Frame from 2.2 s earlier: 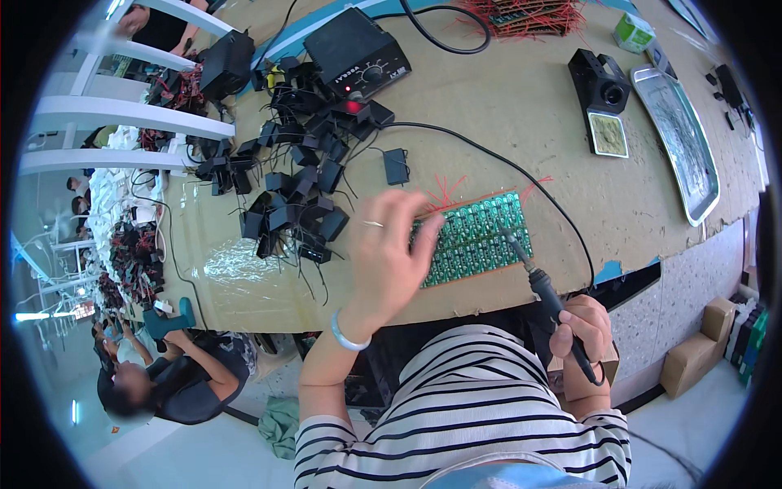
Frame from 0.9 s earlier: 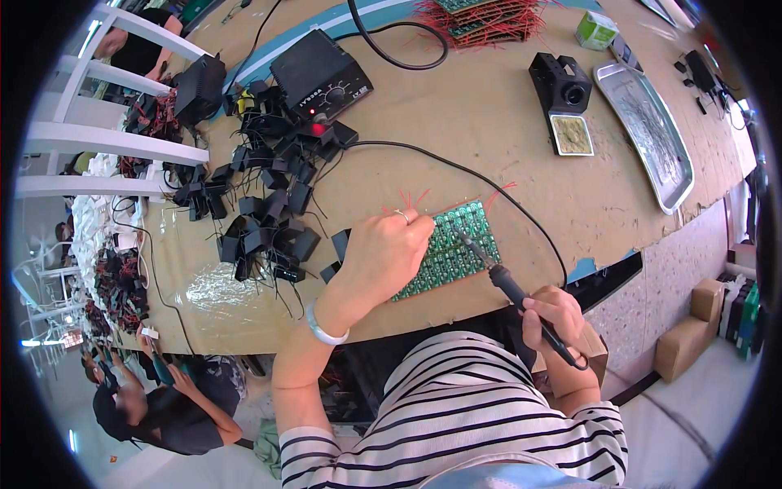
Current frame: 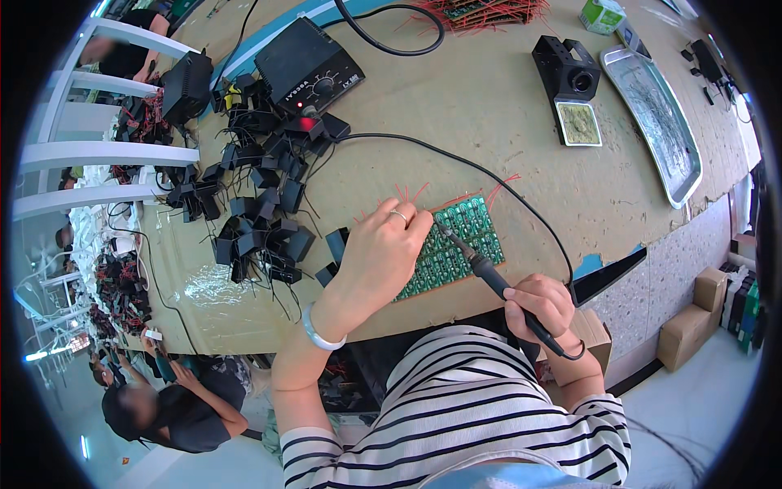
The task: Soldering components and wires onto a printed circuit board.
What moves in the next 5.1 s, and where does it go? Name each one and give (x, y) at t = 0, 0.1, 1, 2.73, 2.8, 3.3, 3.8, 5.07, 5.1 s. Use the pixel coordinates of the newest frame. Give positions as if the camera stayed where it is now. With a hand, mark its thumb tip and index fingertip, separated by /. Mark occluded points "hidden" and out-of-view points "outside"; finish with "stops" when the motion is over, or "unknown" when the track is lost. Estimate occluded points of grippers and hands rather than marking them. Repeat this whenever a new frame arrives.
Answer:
soldering iron: (495, 280) (492, 282) (507, 284) (507, 297) (503, 298) (492, 298) (515, 303) (524, 292) (525, 290)
left hand: (410, 235)/(418, 228) (415, 233)/(416, 229) (418, 231)/(419, 226) (420, 255)/(424, 244) (420, 255)/(426, 243) (423, 255)/(429, 243) (423, 257)/(427, 247) (265, 206)/(274, 200) (247, 202)/(259, 194)
right hand: (506, 294)/(511, 290) (503, 297)/(508, 293) (519, 307)/(520, 302) (522, 317)/(525, 313) (519, 317)/(523, 314) (507, 317)/(509, 316) (523, 330)/(529, 325) (538, 319)/(544, 313) (540, 318)/(545, 312)

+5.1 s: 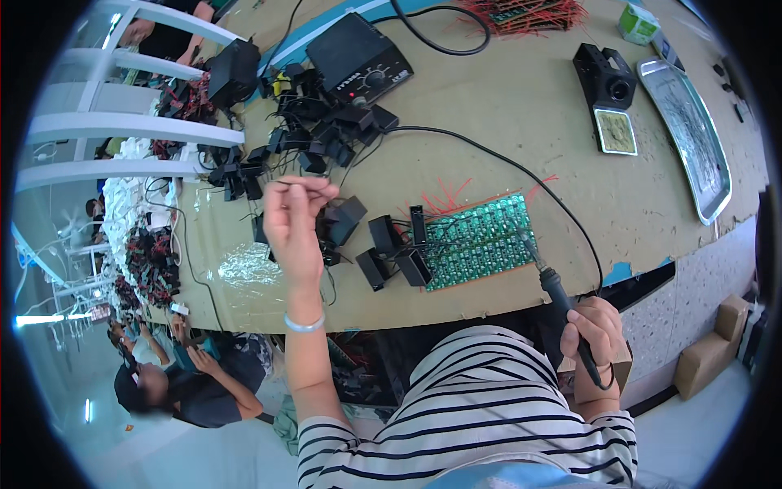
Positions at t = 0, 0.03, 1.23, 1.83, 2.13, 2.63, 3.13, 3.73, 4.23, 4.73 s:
soldering iron: (556, 291) (557, 290) (532, 276) (551, 281) (552, 280) (559, 283) (545, 293) (529, 296) (562, 293) (576, 286)
black plastic housing with wires: (346, 219) (345, 222) (415, 194) (418, 192) stops
left hand: (311, 187)/(320, 181) (294, 181)/(307, 175) (464, 214)/(464, 212) (464, 215)/(466, 212) (464, 215)/(468, 212) (466, 193)/(467, 182) (463, 232)/(480, 223) (467, 238)/(474, 231) (468, 240)/(475, 231) (412, 221)/(410, 198)
right hand: (567, 320)/(573, 313) (568, 319)/(574, 312) (541, 294)/(545, 290) (557, 302)/(564, 298) (560, 302)/(567, 298) (565, 307)/(574, 302) (556, 314)/(562, 311) (538, 318)/(543, 314) (570, 322)/(576, 315) (585, 319)/(592, 311)

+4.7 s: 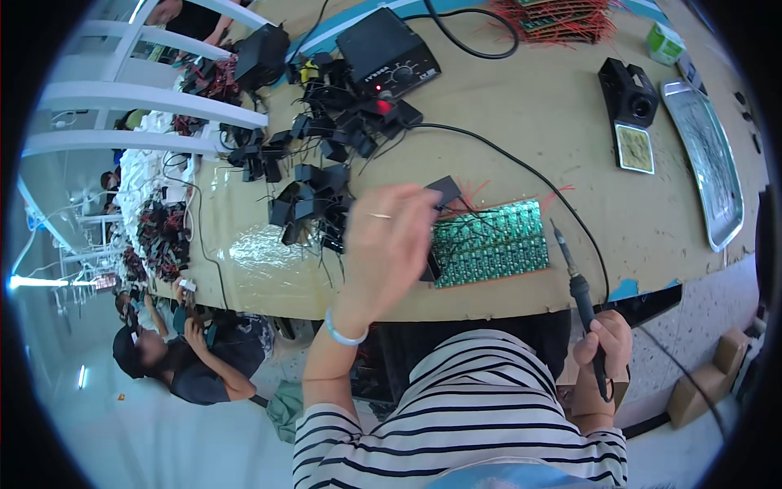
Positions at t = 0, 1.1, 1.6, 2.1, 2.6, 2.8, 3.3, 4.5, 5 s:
soldering iron: (582, 297) (561, 287) (548, 277) (558, 291) (575, 290) (579, 288) (612, 284) (554, 298) (544, 298)
black plastic housing with wires: hidden (439, 176) (441, 176) (448, 177) (451, 173) hidden hidden (478, 183) (478, 183)
left hand: (426, 217)/(426, 194) (486, 214)/(492, 205) (484, 215)/(487, 207) (489, 212)/(493, 207) (487, 210)/(490, 206) (494, 204)/(495, 197) (506, 167)/(509, 161) (495, 232)/(501, 226) (497, 230)/(496, 226)
right hand: (588, 331)/(595, 323) (568, 304)/(576, 303) (558, 297)/(562, 294) (560, 314)/(567, 313) (577, 315)/(588, 311) (582, 314)/(592, 310) (614, 313)/(624, 308) (561, 319)/(567, 316) (548, 323)/(556, 325)

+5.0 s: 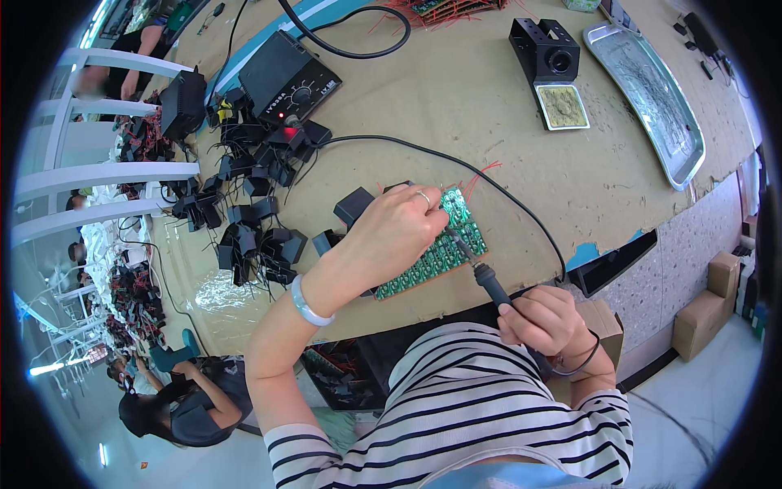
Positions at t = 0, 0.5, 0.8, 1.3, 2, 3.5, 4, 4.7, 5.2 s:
soldering iron: (492, 286) (529, 286) (532, 281) (539, 267) (535, 275) (502, 262) (499, 261) (529, 260) (532, 263)
left hand: (428, 229)/(425, 225) (428, 230)/(426, 224) (427, 226)/(428, 221) (262, 245)/(258, 224) (289, 213)/(286, 214) (417, 208)/(420, 207) (426, 208)/(426, 205) (426, 206)/(425, 206) (420, 210)/(408, 149)
right hand: (503, 310)/(511, 311) (537, 310)/(545, 304) (540, 308)/(548, 302) (557, 296)/(561, 290) (550, 308)/(555, 297) (513, 279)/(518, 277) (509, 280)/(514, 278) (537, 284)/(546, 278) (540, 289)/(550, 283)

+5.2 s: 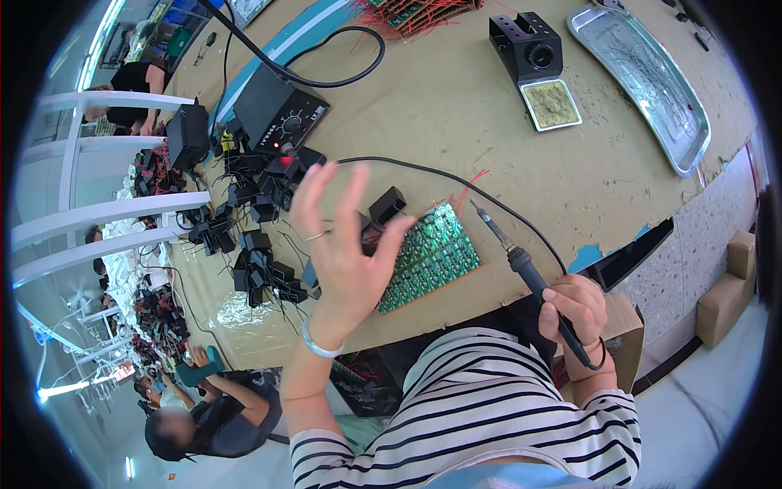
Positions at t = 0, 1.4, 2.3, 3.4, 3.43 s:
soldering iron: (529, 271) (506, 290) (531, 284) (537, 274) (536, 274)
left hand: (412, 227)/(388, 172) (421, 240)/(435, 233) (431, 243)/(430, 240) (314, 214)/(328, 207) (322, 214)/(335, 205)
right hand: (539, 297)/(547, 292) (521, 308)/(523, 305) (541, 308)/(548, 305) (557, 302)/(564, 299) (554, 302)/(561, 298)

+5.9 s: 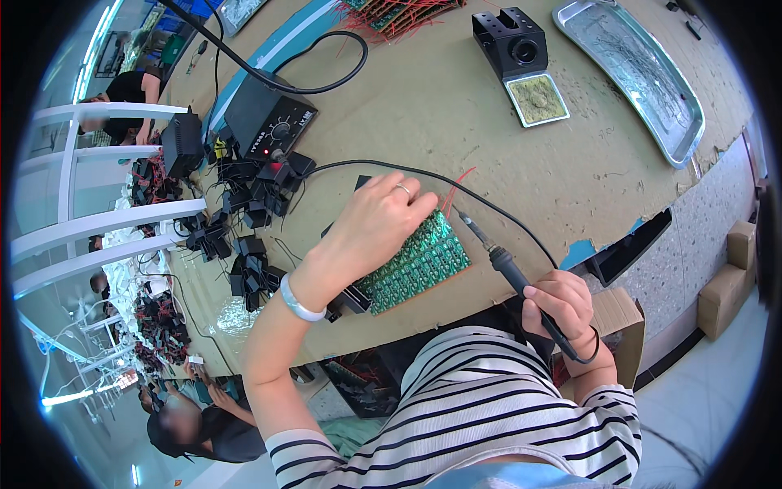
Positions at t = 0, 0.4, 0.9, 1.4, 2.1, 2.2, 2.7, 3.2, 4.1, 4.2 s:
soldering iron: (512, 271) (518, 275) (518, 278) (517, 281) (509, 285) (507, 286) (506, 285) (525, 282) (545, 282) (533, 280)
black plastic housing with wires: (364, 183) (379, 179) (381, 182) (380, 172) (388, 175) (388, 176) (396, 174) (396, 176) (404, 179) (404, 179)
left hand: (412, 213)/(420, 203) (395, 226)/(399, 216) (390, 230)/(399, 223) (404, 218)/(404, 208) (435, 228)/(432, 221) (435, 227)/(433, 221) (434, 229)/(434, 222) (435, 229)/(434, 223) (281, 259)/(277, 249) (259, 282)/(257, 277)
right hand: (524, 293)/(526, 288) (530, 297)/(533, 293) (533, 301)/(539, 296) (533, 302)/(537, 298) (522, 302)/(524, 299) (520, 304)/(523, 301) (520, 303)/(522, 301) (538, 301)/(544, 300) (568, 309)/(570, 302) (559, 308)/(562, 300)

